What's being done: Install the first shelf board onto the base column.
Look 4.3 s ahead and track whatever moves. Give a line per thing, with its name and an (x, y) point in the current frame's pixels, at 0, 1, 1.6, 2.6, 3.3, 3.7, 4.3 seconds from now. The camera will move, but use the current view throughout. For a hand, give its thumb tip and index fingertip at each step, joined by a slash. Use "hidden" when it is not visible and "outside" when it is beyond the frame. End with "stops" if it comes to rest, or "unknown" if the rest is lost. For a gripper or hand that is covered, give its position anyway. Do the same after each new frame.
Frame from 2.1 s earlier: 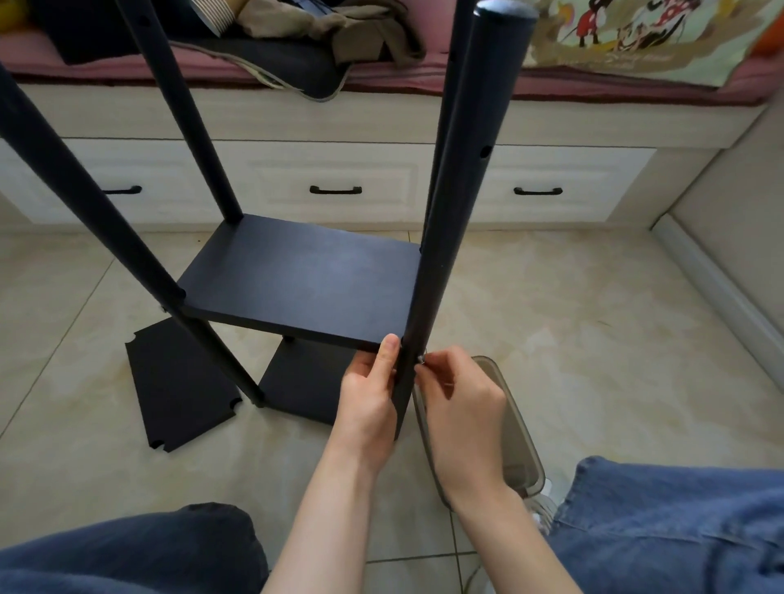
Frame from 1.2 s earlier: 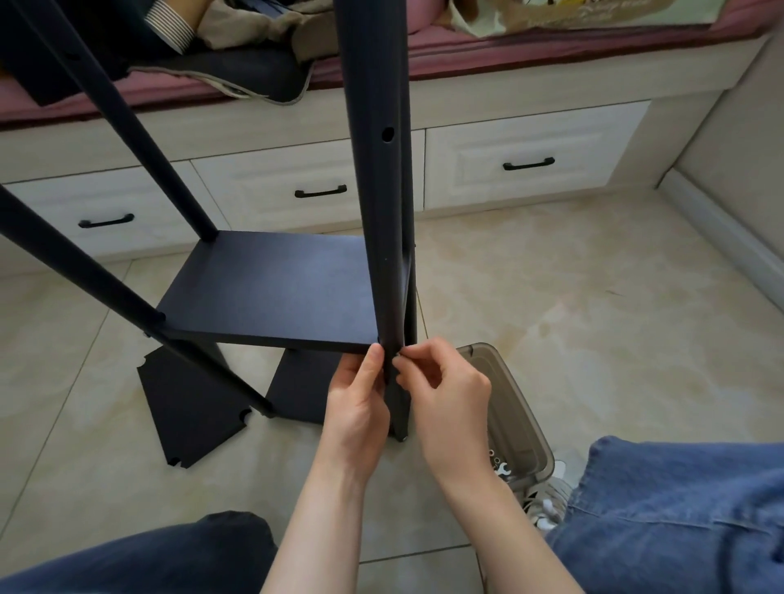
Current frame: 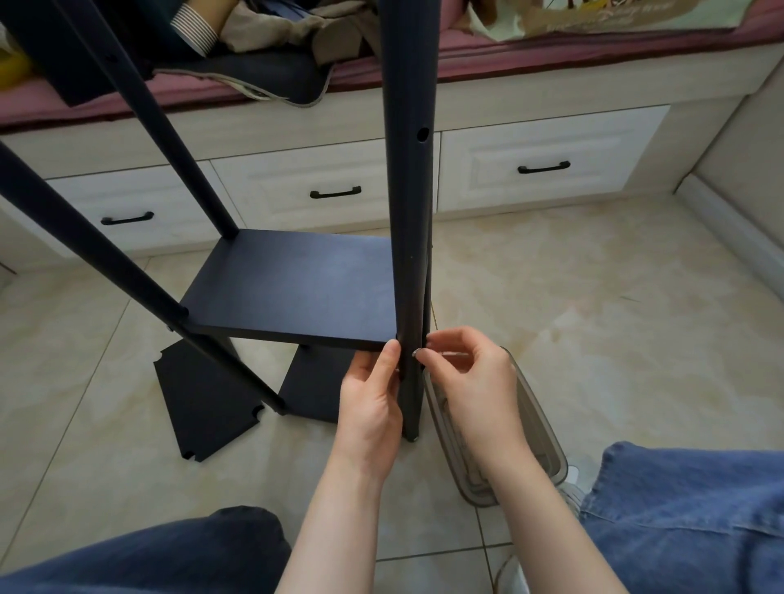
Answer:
black four-post shelf rack: (301, 288) (308, 284) (291, 278) (185, 269) (204, 258) (203, 250) (191, 253)
left hand: (393, 343)/(400, 331) (415, 352)/(400, 327) (405, 332)/(396, 293) (285, 265)/(271, 247) (298, 268)/(297, 249) (296, 266)/(291, 238) (303, 266)/(293, 237)
right hand: (418, 350)/(425, 339) (414, 299)/(401, 315) (400, 294)/(392, 298) (453, 374)/(450, 380) (450, 403)/(454, 402) (447, 398)/(451, 402) (436, 362)/(439, 368)

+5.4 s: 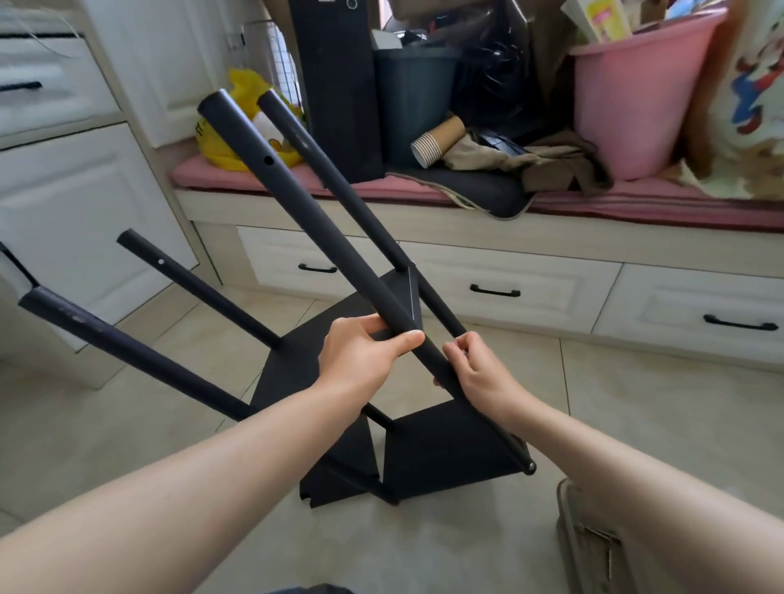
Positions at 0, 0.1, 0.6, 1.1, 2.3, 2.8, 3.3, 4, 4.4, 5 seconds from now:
black four-post shelf rack: (337, 333) (330, 331) (306, 347) (278, 411) (292, 469) (306, 470) (306, 473) (306, 477) stops
left hand: (425, 329)/(417, 326) (411, 329)/(403, 327) (330, 342)/(328, 333) (281, 419)/(289, 408) (307, 508)/(280, 568) (319, 530)/(304, 515) (319, 537)/(296, 516) (315, 542)/(287, 525) (315, 548)/(289, 522) (322, 547)/(328, 481)
right hand: (446, 342)/(448, 355) (432, 339)/(437, 353) (384, 334)/(385, 342) (348, 372)/(356, 374) (349, 463)/(357, 450) (351, 456)/(350, 444) (288, 410)/(284, 412) (291, 422)/(288, 427) (287, 432)/(286, 435) (285, 428)/(280, 432)

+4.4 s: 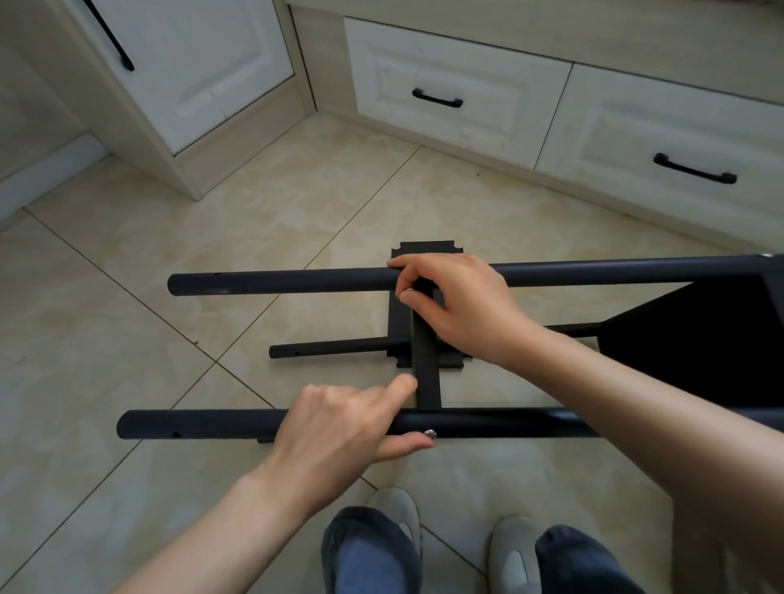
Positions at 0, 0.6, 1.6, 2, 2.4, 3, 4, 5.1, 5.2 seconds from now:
small silver nut: hidden hidden (465, 406) (450, 406) (444, 407) hidden hidden hidden hidden
left hand: (432, 432)/(396, 390) (439, 433)/(451, 359) (444, 436)/(455, 361) stops
right hand: (405, 288)/(402, 291) (405, 282)/(398, 285) (455, 397)/(444, 395) (438, 401)/(444, 404) (433, 401)/(433, 406) (431, 404)/(440, 411) stops

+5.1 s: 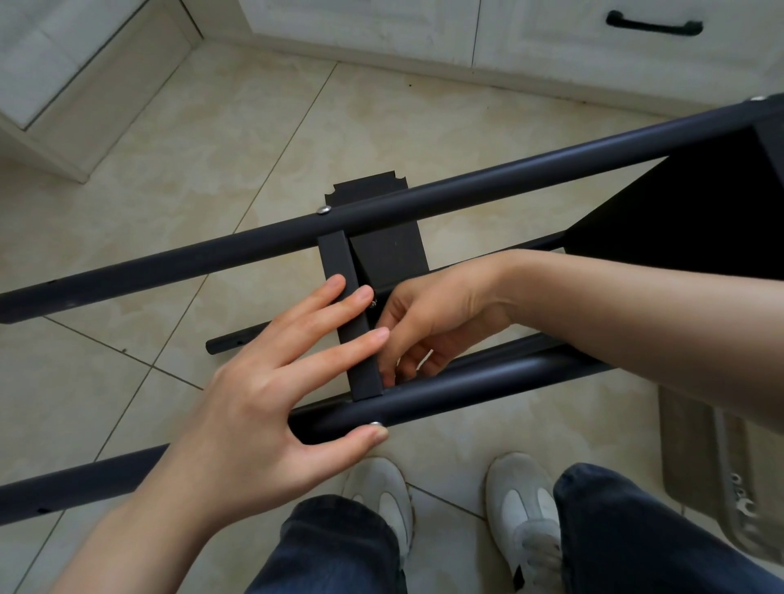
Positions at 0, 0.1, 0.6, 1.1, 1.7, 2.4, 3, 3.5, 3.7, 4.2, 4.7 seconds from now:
black four-post shelf rack: (352, 316) (351, 316) (352, 317) (352, 316) (352, 317) (352, 317) (351, 317) (351, 317) (352, 317) (351, 320) (352, 336)
left hand: (387, 424)/(389, 328) (385, 423)/(387, 328) (384, 426)/(387, 328) (385, 423)/(387, 328) (386, 425)/(388, 330) (386, 425)/(388, 329) (387, 426)/(387, 329) (386, 425)/(386, 329) (385, 423)/(386, 331) (386, 422)/(375, 340) (329, 447)/(336, 432)
right hand: (378, 376)/(383, 385) (378, 377)/(387, 385) (377, 381)/(379, 387) (379, 377)/(387, 383) (376, 379)/(383, 387) (374, 374)/(379, 384) (374, 375)/(381, 386) (378, 376)/(379, 385) (379, 376)/(378, 386) (393, 375)/(380, 384) (422, 404)/(395, 367)

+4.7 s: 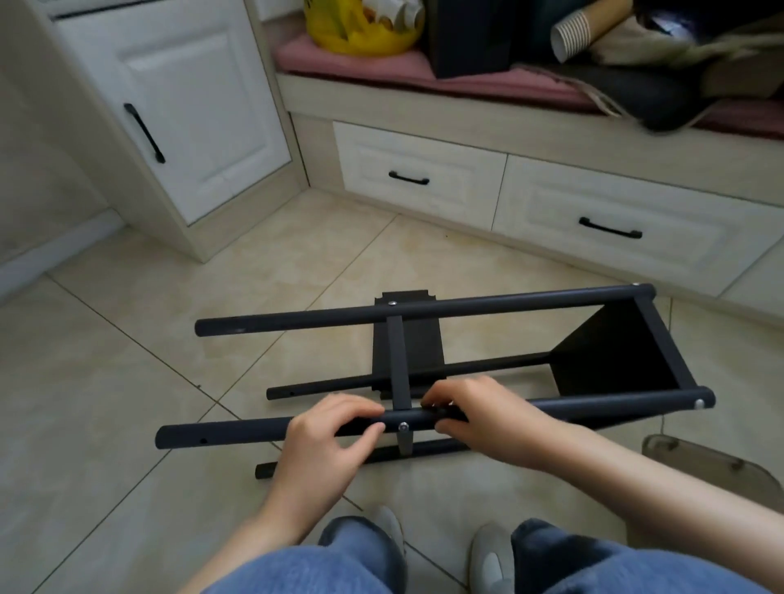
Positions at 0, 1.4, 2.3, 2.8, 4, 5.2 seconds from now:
black four-post shelf rack: (399, 370) (413, 352) (425, 251) (444, 265) (536, 307) (613, 324)
silver bolt: (403, 426) (424, 345) (495, 226) (631, 275) hidden hidden
left hand: (377, 429)/(385, 416) (368, 336)/(367, 329) (457, 155)/(446, 153) (638, 199)/(613, 190) (538, 329)/(640, 300) (578, 394)/(635, 383)
right hand: (432, 422)/(418, 399) (504, 347)/(468, 332) (531, 276)/(518, 257) (612, 323)/(613, 301) (763, 371)/(774, 365) outside

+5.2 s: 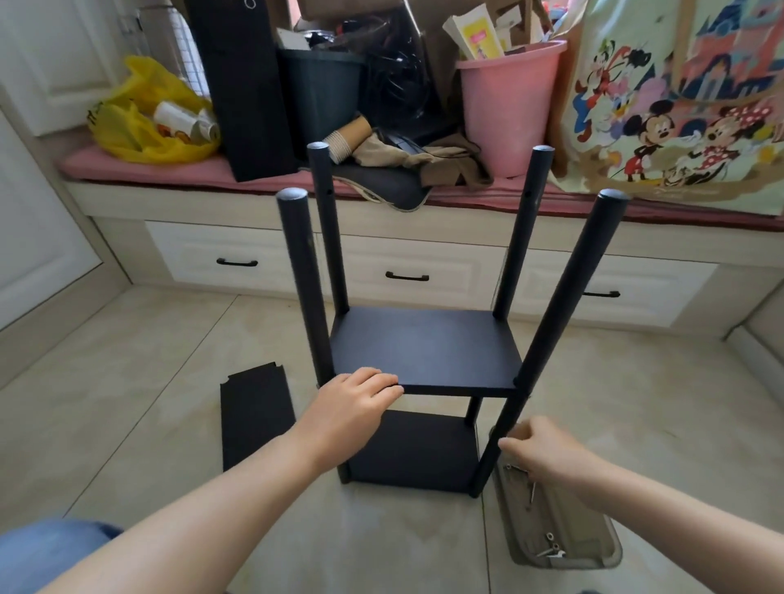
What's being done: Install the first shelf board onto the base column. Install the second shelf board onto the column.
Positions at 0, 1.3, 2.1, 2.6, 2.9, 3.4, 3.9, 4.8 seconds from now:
black four-post shelf rack: (424, 349) (445, 347) stops
black shelf board with notched corners: (257, 416) (229, 410) (228, 420) (212, 436) (188, 429) (199, 414) (262, 394) (415, 204)
left hand: (362, 418)/(392, 397) (230, 479)/(224, 469) (220, 464)/(206, 479) (210, 466)/(199, 476) (179, 468)/(184, 485) (67, 405)/(98, 408) (82, 398)/(134, 393) (206, 193)/(229, 225)
right hand: (501, 443)/(516, 459) (288, 454)/(304, 446) (284, 450)/(296, 450) (269, 444)/(272, 442) (254, 422)/(260, 415) (323, 365)/(302, 338) (402, 332)/(388, 335) (566, 209)/(545, 213)

